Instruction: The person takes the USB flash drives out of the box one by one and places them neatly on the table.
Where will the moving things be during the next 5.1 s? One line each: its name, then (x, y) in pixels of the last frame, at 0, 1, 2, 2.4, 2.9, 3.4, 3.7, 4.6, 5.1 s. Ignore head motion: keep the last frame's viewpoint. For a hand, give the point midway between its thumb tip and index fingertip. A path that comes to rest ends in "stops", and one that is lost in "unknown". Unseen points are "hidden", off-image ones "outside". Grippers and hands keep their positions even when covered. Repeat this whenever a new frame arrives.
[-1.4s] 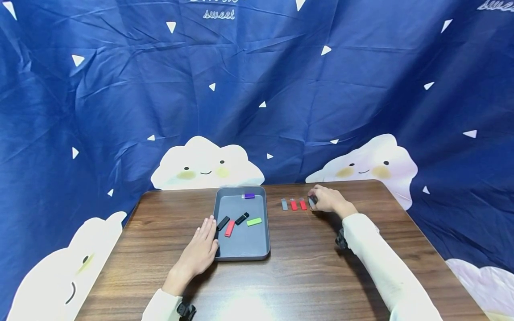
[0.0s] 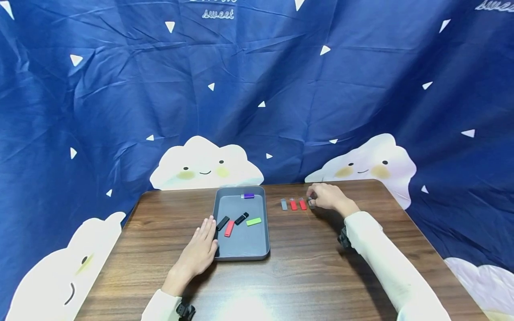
right hand: (315, 199) (298, 195) (273, 193) (264, 193) (255, 194) (249, 197) (249, 197) (253, 201) (251, 203)

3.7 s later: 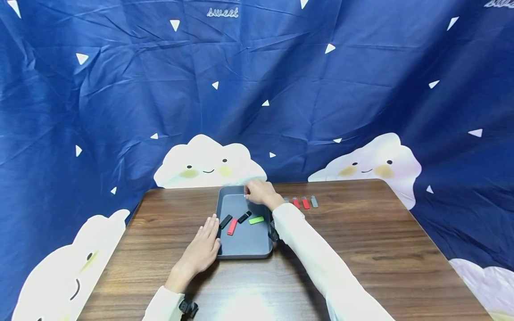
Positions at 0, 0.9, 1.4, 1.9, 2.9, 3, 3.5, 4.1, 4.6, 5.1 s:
purple USB flash drive: hidden (248, 196) (247, 198) (248, 199) (249, 202) (249, 202) (249, 202) (252, 199) (257, 197) (263, 197)
right hand: (252, 196) (256, 200) (254, 202) (254, 201) (255, 206) (255, 206) (255, 205) (255, 201) (261, 198) (267, 198)

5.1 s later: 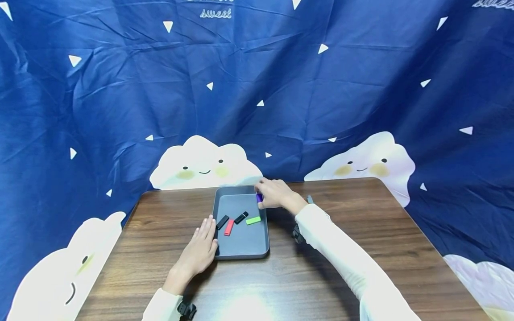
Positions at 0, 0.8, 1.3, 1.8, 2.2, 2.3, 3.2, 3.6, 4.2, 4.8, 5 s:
purple USB flash drive: (259, 197) (270, 196) (279, 197) (286, 197) (294, 196) (298, 196) (311, 197) (315, 198) (319, 199) stops
right hand: (263, 198) (274, 196) (283, 196) (291, 197) (299, 197) (301, 197) (315, 198) (320, 199) (324, 200) stops

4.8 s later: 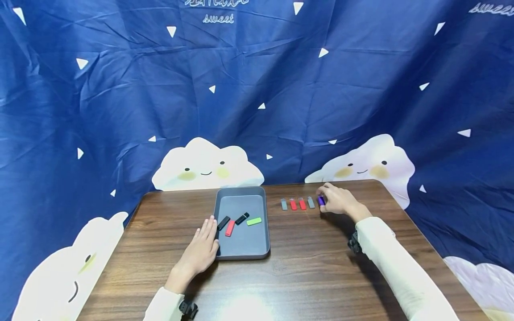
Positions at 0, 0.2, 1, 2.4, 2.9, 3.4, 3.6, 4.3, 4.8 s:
right hand: (325, 201) (325, 202) (325, 201) (324, 200) (318, 199) (306, 197) (300, 197) (279, 196) (268, 197)

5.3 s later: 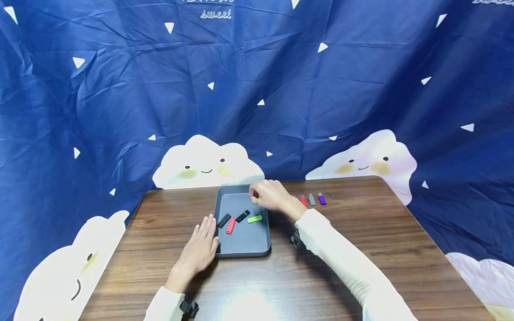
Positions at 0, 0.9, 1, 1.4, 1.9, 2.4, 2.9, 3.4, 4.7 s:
right hand: (260, 198) (248, 203) (246, 203) (242, 205) (239, 210) (233, 217) (228, 220) (226, 219) (231, 217)

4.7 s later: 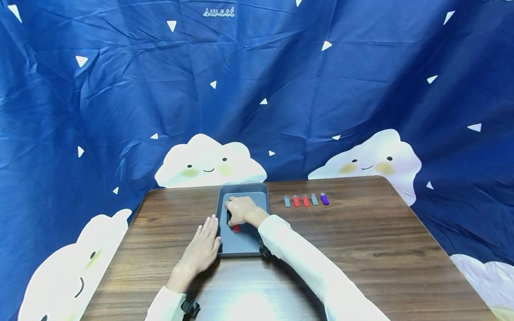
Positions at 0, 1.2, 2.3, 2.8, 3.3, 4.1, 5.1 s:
black USB flash drive: (229, 216) (236, 210) (251, 209) (257, 209) (265, 207) (277, 210) (288, 214)
right hand: (233, 216) (240, 211) (255, 210) (261, 210) (269, 209) (281, 209) (293, 214)

